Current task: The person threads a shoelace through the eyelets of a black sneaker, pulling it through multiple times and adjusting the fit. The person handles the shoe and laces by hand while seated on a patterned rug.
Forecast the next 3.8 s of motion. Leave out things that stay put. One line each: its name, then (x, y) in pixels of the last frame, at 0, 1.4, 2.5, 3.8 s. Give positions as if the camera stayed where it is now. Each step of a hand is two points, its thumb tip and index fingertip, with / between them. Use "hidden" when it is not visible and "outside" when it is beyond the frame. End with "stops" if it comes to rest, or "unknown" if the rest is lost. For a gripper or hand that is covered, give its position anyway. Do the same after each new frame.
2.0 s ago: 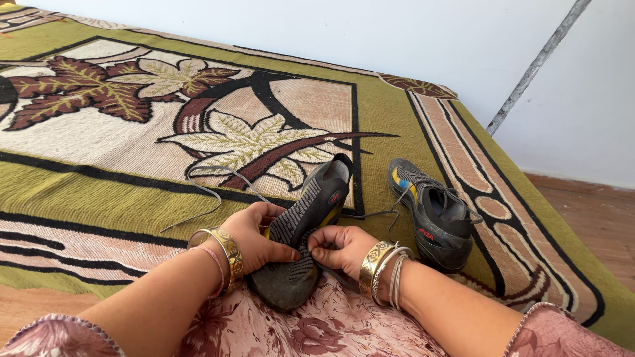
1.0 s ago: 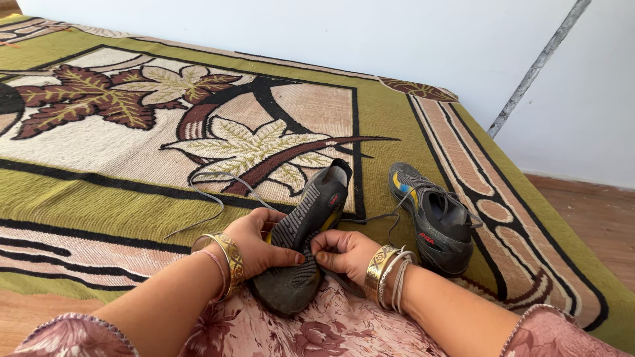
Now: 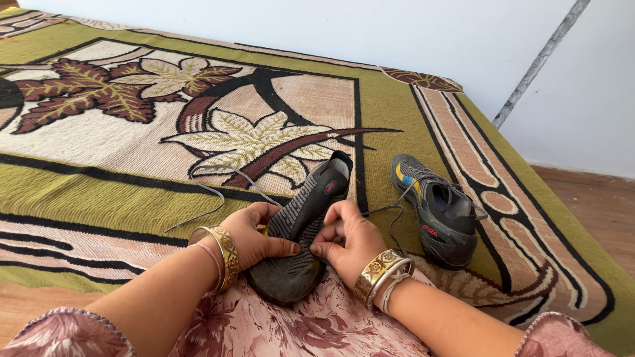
black sneaker with yellow-blue stripe: (303, 224) (305, 226) (326, 200) (322, 198)
left hand: (299, 248)/(286, 218) (300, 248)/(292, 220) (312, 213)/(290, 194) (315, 227)/(303, 221)
right hand: (316, 248)/(326, 227) (321, 248)/(323, 246) (333, 219)/(333, 212) (331, 225)/(331, 224)

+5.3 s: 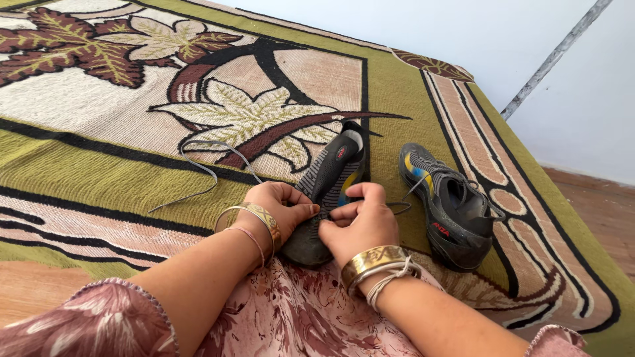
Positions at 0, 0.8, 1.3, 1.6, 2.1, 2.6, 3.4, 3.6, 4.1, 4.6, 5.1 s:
black sneaker with yellow-blue stripe: (327, 188) (325, 190) (325, 186) (326, 189) (325, 191) (329, 189) (328, 186) (328, 186) (330, 184) (318, 203) (367, 117)
grey shoelace: (249, 167) (249, 167) (248, 169) (250, 168) (251, 170) (250, 168) (251, 169) (252, 168) (251, 167) (387, 223) (339, 216)
left hand: (316, 210)/(309, 211) (318, 210)/(306, 214) (315, 206)/(305, 209) (315, 215)/(306, 208) (314, 223)/(301, 207) (312, 214)/(306, 199) (311, 217)/(307, 198) (312, 219)/(307, 199) (311, 215)/(302, 200) (319, 175)/(355, 131) (335, 73)/(314, 75)
right hand: (325, 221)/(354, 194) (330, 222)/(358, 193) (330, 219)/(344, 199) (335, 218)/(333, 211) (336, 219)/(339, 216) (336, 220)/(338, 212) (334, 217)/(332, 212) (331, 216)/(330, 213) (332, 216)/(331, 212) (398, 175)/(394, 176) (480, 140)/(472, 135)

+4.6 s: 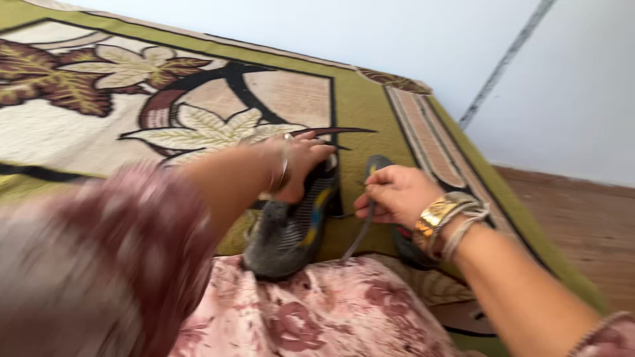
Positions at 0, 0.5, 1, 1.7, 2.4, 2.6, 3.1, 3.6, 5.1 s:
black sneaker with yellow-blue stripe: (294, 218) (336, 132) (336, 190) (325, 160) (333, 131) (327, 131) (326, 146) (325, 154) (327, 206)
grey shoelace: (361, 233) (315, 230) (239, 185) (227, 178) (358, 218) (356, 219) (360, 217) (361, 211) (254, 209)
left hand: (293, 191)/(325, 146) (301, 93)/(282, 95) (327, 161)/(338, 174) (282, 124)/(325, 130) (269, 126)/(304, 124) (277, 129)/(308, 126) (293, 133)/(317, 126) (295, 143)/(321, 135) (337, 257)/(330, 264)
right hand: (368, 186)/(365, 187) (439, 149)/(432, 144) (368, 179)/(364, 181) (367, 166)/(368, 167) (390, 127)/(387, 128) (384, 124)/(382, 124) (376, 131)/(382, 135) (370, 138)/(377, 147) (347, 197)/(348, 203)

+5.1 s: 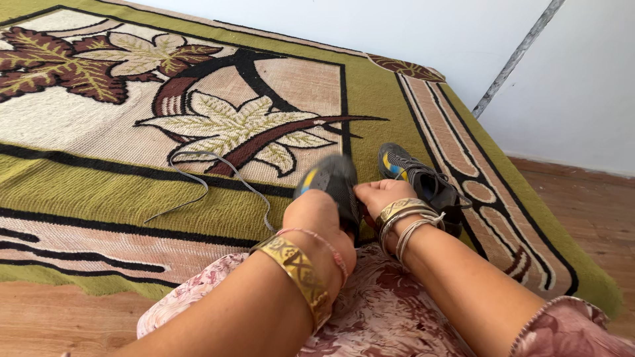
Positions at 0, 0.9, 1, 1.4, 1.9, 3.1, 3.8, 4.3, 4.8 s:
black sneaker with yellow-blue stripe: (335, 196) (308, 250) (307, 249) (305, 250) (307, 251) (331, 215) (337, 213) (340, 211) (341, 208)
grey shoelace: (262, 198) (233, 165) (235, 163) (235, 165) (237, 164) (375, 217) (380, 221) (269, 224) (268, 225)
left hand: (344, 247)/(337, 254) (348, 193)/(329, 183) (347, 191)/(329, 178) (349, 191)/(333, 179) (327, 191)/(321, 185) (356, 105)/(319, 117) (362, 148)/(326, 130) (366, 163)/(333, 129) (362, 161)/(334, 131)
right hand: (355, 188)/(355, 194) (361, 195)/(363, 194) (361, 196)/(364, 195) (355, 197)/(361, 195) (356, 192)/(363, 193) (376, 183)/(378, 178) (382, 187)/(383, 186) (376, 181)/(370, 191) (382, 182)/(378, 188)

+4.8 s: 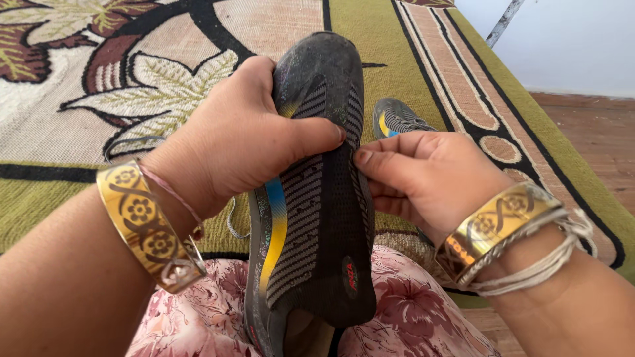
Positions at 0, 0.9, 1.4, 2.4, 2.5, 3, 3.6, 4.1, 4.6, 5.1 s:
black sneaker with yellow-blue stripe: (316, 194) (301, 193) (283, 205) (273, 219) (275, 217) stops
grey shoelace: (232, 224) (233, 206) (208, 192) (329, 194) (335, 206) (328, 199) (329, 213) (330, 227) (326, 189) (331, 191)
left hand: (332, 135)/(298, 100) (322, 127)/(301, 98) (312, 129)/(277, 103) (281, 146)/(274, 136) (284, 145)/(276, 136) (293, 149)/(279, 137) (295, 144)/(274, 129) (296, 145)/(276, 139) (300, 148)/(285, 134) (300, 147)/(270, 131)
right hand: (362, 156)/(359, 162) (352, 149)/(349, 149) (334, 147)/(332, 147) (326, 161)/(321, 167) (324, 159)/(322, 163) (332, 159)/(326, 156) (319, 158)/(316, 154) (321, 168)/(327, 162) (324, 154)/(313, 158) (326, 158)/(319, 164)

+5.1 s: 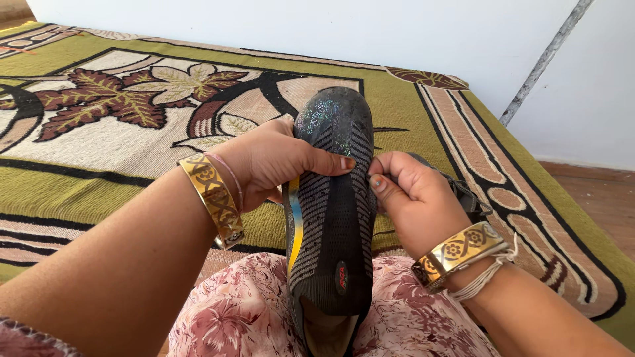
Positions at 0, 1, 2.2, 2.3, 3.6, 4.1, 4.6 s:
black sneaker with yellow-blue stripe: (331, 220) (335, 220) (375, 233) (375, 232) (346, 219) (362, 227) (384, 187)
grey shoelace: (373, 203) (374, 210) (440, 36) (427, 37) (336, 144) (288, 195) (365, 110)
left hand: (355, 162)/(329, 153) (352, 174)/(339, 161) (426, 150)/(382, 155) (421, 136)/(380, 150) (302, 123)/(318, 126) (249, 159)/(226, 160) (339, 103)/(330, 106)
right hand: (371, 177)/(365, 181) (370, 174)/(366, 180) outside outside (375, 228)/(400, 160) (389, 228)/(417, 163) (417, 186)/(459, 118)

